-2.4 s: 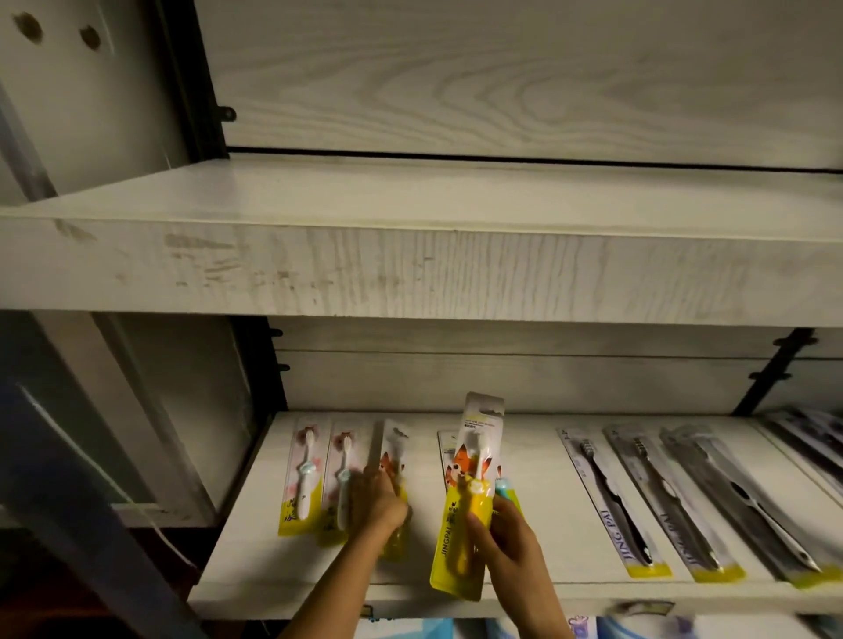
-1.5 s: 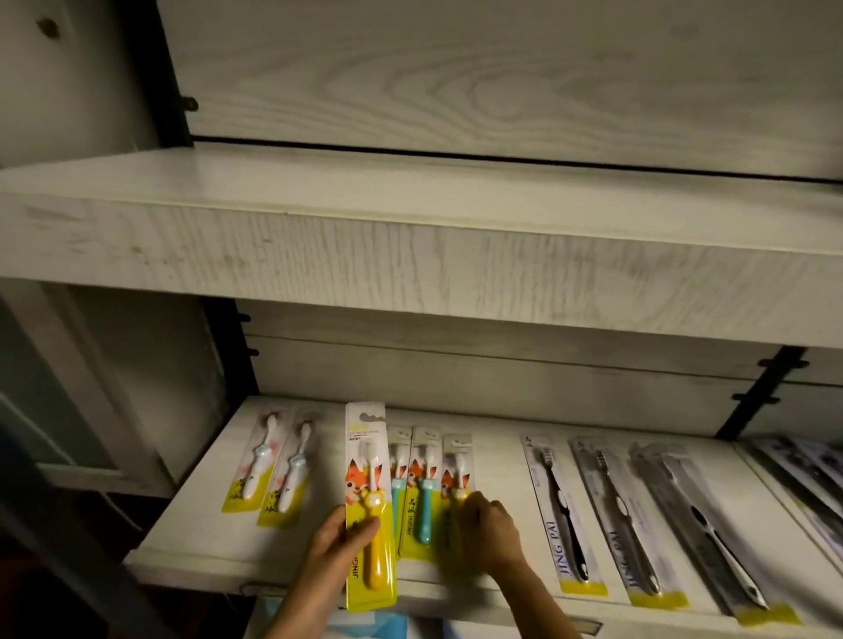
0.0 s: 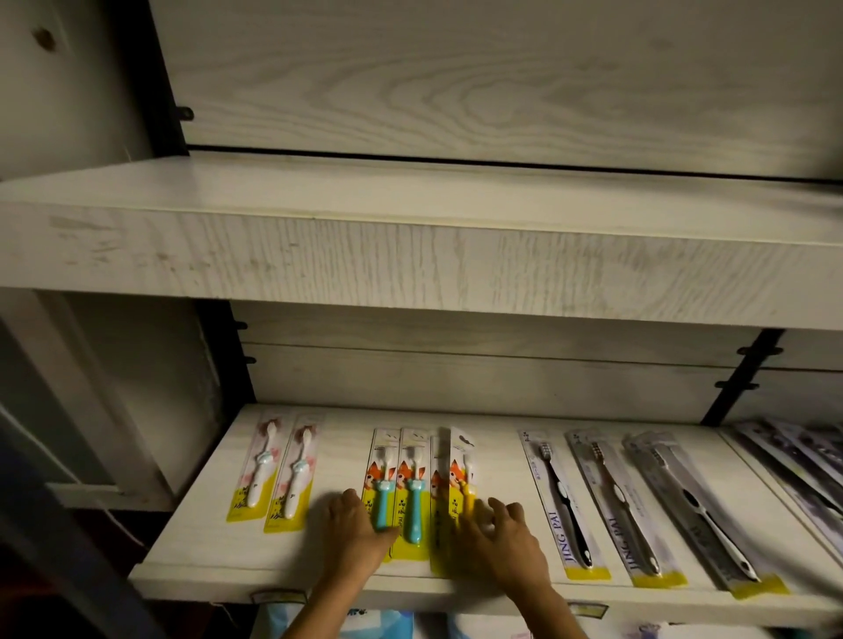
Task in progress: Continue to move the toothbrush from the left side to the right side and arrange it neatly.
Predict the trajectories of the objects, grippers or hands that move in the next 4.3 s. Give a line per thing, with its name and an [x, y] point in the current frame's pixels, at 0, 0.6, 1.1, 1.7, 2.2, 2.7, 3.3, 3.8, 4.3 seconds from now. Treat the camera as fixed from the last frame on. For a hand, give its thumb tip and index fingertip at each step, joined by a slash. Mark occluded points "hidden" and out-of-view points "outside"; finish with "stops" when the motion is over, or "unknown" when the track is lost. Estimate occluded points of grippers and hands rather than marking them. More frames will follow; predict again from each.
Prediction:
teal fox toothbrush pack: [382, 490] [382, 460] [466, 488] [474, 498] [543, 493] [530, 504] stops
teal fox toothbrush pack: [414, 494] [414, 494] [415, 493] [395, 487] [418, 468] [476, 489] [524, 500] stops
left hand: [397, 518]/[359, 493] [389, 508]/[365, 493] [404, 500]/[388, 496] [393, 524]/[374, 498] [445, 504]/[415, 477] [492, 525]/[485, 504] [501, 533]/[499, 528] [395, 527]/[398, 514] [271, 488]/[237, 488]
right hand: [459, 512]/[482, 496] [454, 497]/[456, 480] [457, 510]/[461, 495] [465, 518]/[472, 503] [540, 506]/[542, 492] [536, 497]/[539, 488] [533, 485]/[528, 478] [494, 482]/[497, 447] [310, 527]/[306, 479]

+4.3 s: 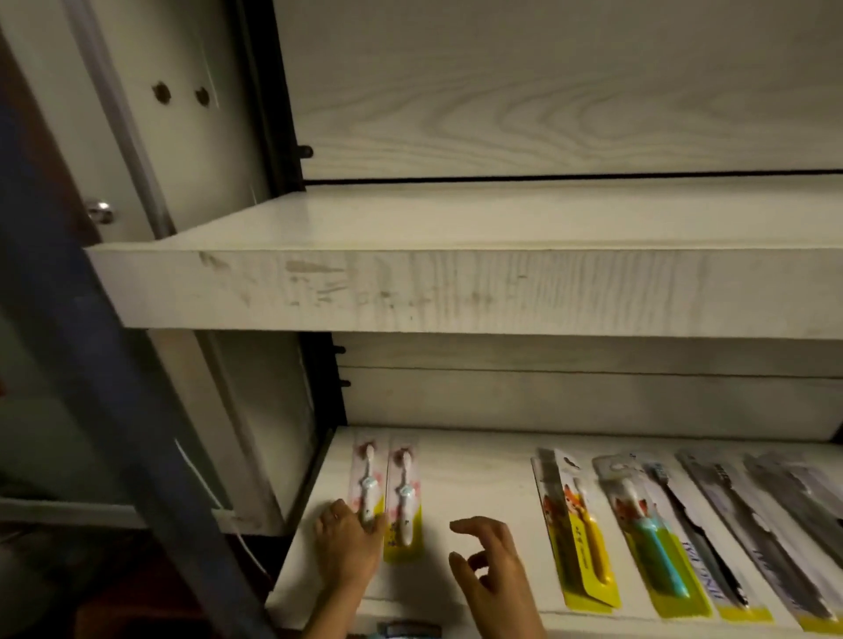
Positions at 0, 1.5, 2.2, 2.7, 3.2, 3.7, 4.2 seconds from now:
pink and white toothbrush pack: [367, 490] [489, 520] [530, 532] [550, 526] stops
pink and white toothbrush pack: [404, 495] [402, 483] [471, 532] [517, 536] [533, 525] stops
left hand: [383, 514]/[347, 513] [404, 514]/[387, 502] [492, 571]/[477, 540] [535, 594]/[529, 563] [482, 602]/[486, 592] [584, 618]/[590, 613] [665, 565]/[631, 527]
right hand: [445, 558]/[448, 508] [468, 551]/[482, 534] [532, 537]/[531, 521] [509, 539]/[526, 527] [522, 526]/[535, 498] [644, 542]/[651, 531] [730, 551]/[729, 540]

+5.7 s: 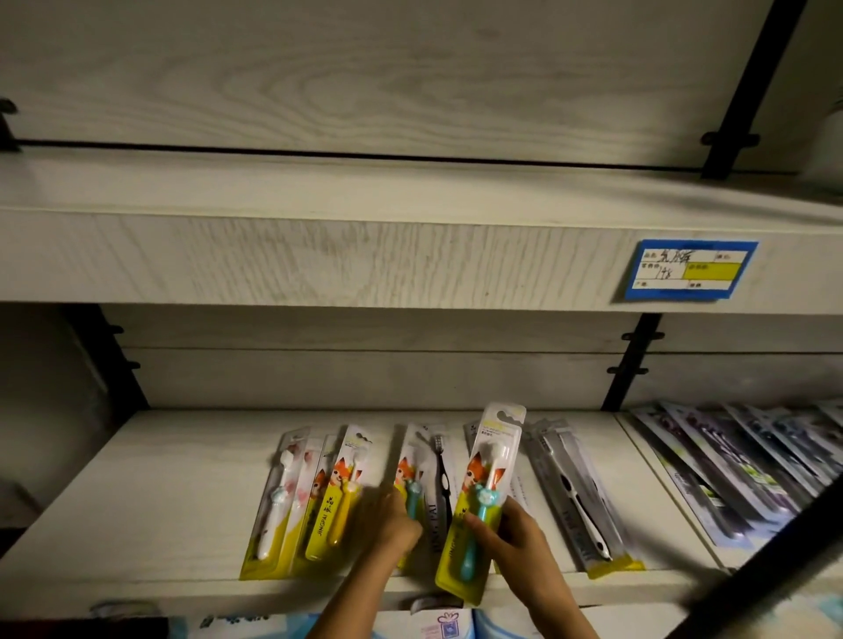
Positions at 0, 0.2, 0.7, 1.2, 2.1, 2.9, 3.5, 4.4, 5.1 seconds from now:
teal fox toothbrush pack: [411, 493] [397, 475] [256, 498] [66, 512] [91, 518] [184, 491] [225, 503] stops
teal fox toothbrush pack: [482, 503] [474, 497] [359, 498] [199, 484] [256, 504] [267, 496] stops
pink and white toothbrush pack: [275, 503] [275, 503] [275, 503] [275, 503] [275, 503] [275, 503] [275, 503] [301, 494] [330, 492]
left hand: [405, 511]/[387, 470] [402, 497]/[374, 475] [265, 531]/[267, 512] [61, 551]/[64, 534] [90, 554]/[96, 535] [119, 512]/[135, 511] [105, 542]/[111, 539] [323, 523]/[307, 508] [329, 535]/[309, 481]
right hand: [463, 520]/[469, 498] [458, 516]/[464, 493] [353, 518]/[355, 507] [190, 494]/[219, 489] [269, 510]/[285, 489] [155, 523]/[198, 481] [227, 528]/[245, 499] [344, 505]/[355, 491] [327, 498]/[317, 500]

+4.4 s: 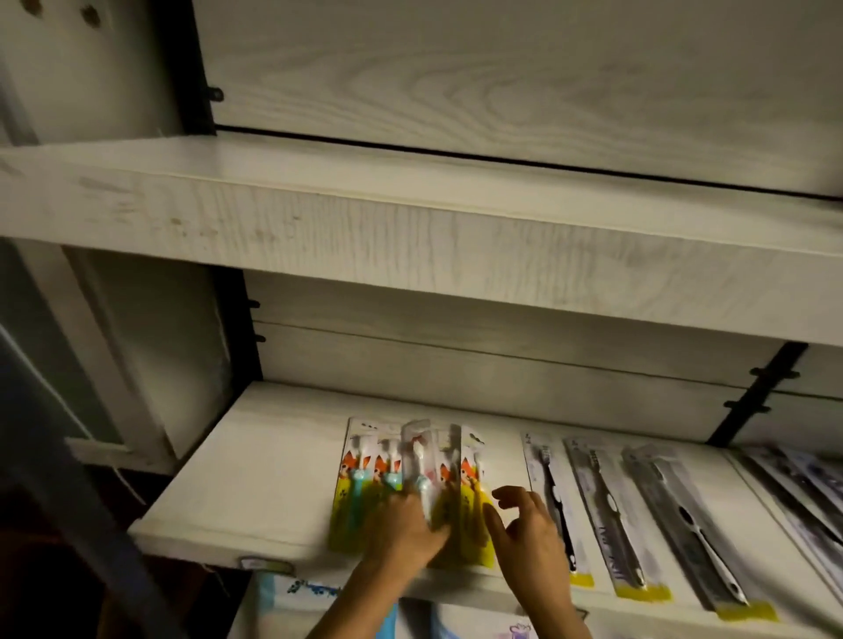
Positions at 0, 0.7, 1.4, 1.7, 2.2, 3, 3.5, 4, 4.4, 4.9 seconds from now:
pink and white toothbrush pack: [425, 492] [425, 492] [424, 489] [433, 490] [431, 488] [424, 480] [263, 479] [169, 464] [193, 465] [211, 471]
pink and white toothbrush pack: [421, 484] [480, 488] [523, 517] [522, 517] [528, 518] [499, 498] [394, 490] [311, 468] [317, 474] [333, 478]
left hand: [450, 515]/[429, 498] [478, 529]/[453, 474] [444, 500]/[417, 477] [447, 500]/[424, 479] [454, 479]/[433, 468] [440, 480]/[413, 462] [278, 482]/[247, 444] [195, 463]/[173, 428] [215, 467]/[193, 431] [231, 473]/[212, 436]
right hand: [479, 502]/[486, 490] [476, 493]/[463, 494] [512, 534]/[515, 515] [512, 532]/[519, 514] [518, 530]/[523, 509] [489, 516]/[489, 494] [396, 510]/[396, 486] [315, 460]/[329, 462] [313, 484]/[344, 452] [327, 493]/[346, 464]

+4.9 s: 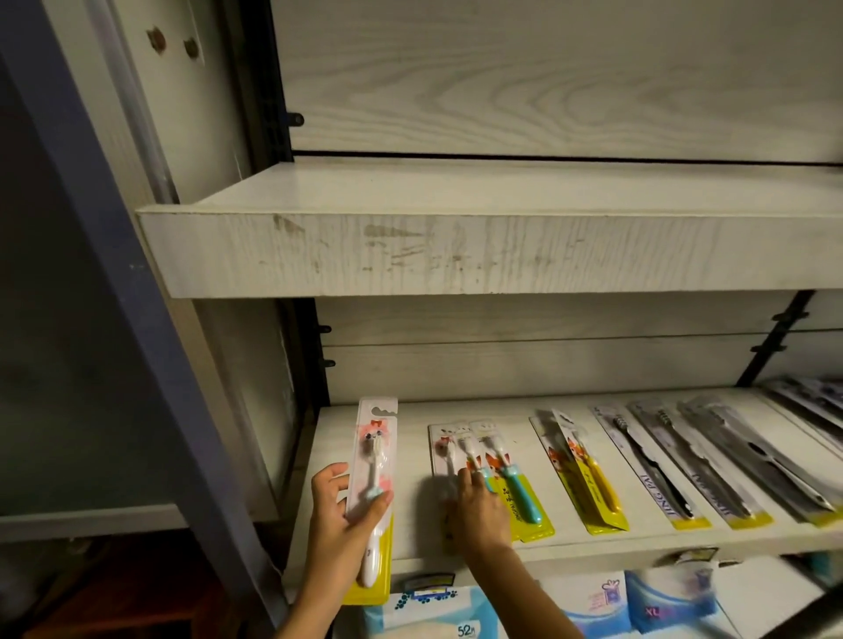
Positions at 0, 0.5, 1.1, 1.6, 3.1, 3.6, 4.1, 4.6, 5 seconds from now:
yellow fox toothbrush pack: [562, 473] [562, 473] [562, 473] [562, 473] [562, 473] [575, 471] [590, 443] [500, 461] [357, 477]
yellow fox toothbrush pack: [589, 470] [589, 470] [589, 470] [589, 470] [648, 440] [668, 443] [672, 441] [596, 457] [460, 466]
pink and white toothbrush pack: [371, 501] [392, 489] [431, 484] [426, 488] [434, 487] stops
left hand: [386, 499]/[353, 466] [392, 480]/[382, 457] [370, 500]/[362, 479] [374, 517]/[366, 492] [674, 482]/[677, 484] [590, 486]/[556, 460] [612, 463]/[597, 459] [523, 486]/[507, 465] [379, 501]/[367, 480]
right hand: [458, 498]/[463, 468] [381, 521]/[394, 489] [424, 499]/[442, 482] [435, 506]/[443, 490] [688, 459]/[675, 452] [701, 458]/[690, 456] [701, 457]/[694, 451] [620, 477]/[611, 469] [467, 488]/[466, 479]

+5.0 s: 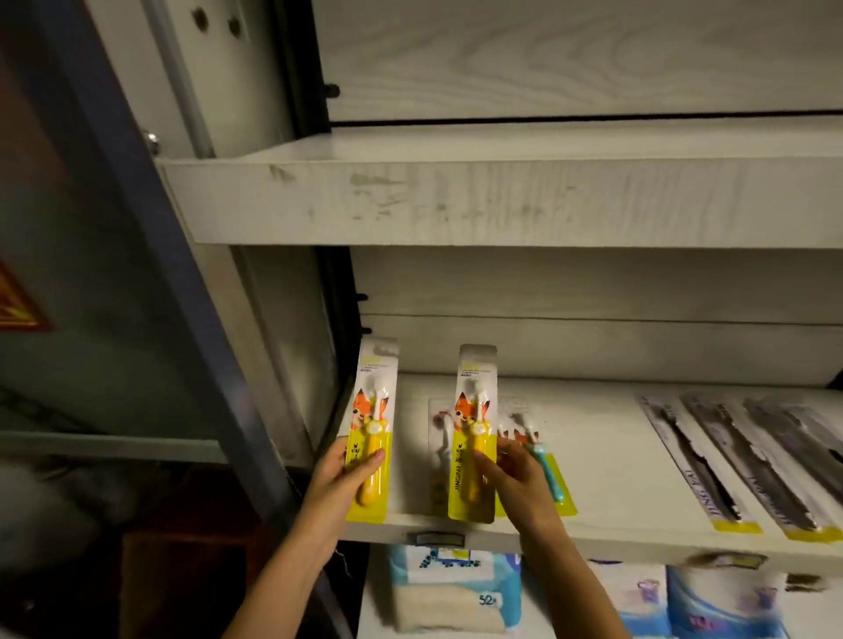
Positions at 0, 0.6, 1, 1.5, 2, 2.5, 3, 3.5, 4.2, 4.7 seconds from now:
yellow fox toothbrush pack: [371, 431] [356, 420] [364, 420] [378, 434] [401, 431] [409, 450] stops
yellow fox toothbrush pack: [474, 433] [420, 451] [420, 455] [433, 451] stops
left hand: [388, 454]/[381, 435] [366, 440]/[358, 422] [373, 438]/[369, 425] [384, 451]/[380, 438] [361, 452]/[368, 439] [357, 465]/[368, 454] [352, 476]/[361, 466] [472, 452]/[488, 447] [675, 513]/[696, 514] [737, 480]/[700, 470]
right hand: [476, 454]/[476, 445] [428, 457]/[435, 452] [431, 467]/[435, 438] [397, 431]/[399, 430] [392, 463]/[414, 429] [404, 462]/[417, 429] [408, 464]/[420, 428] [567, 448]/[561, 426] outside/[835, 481] outside

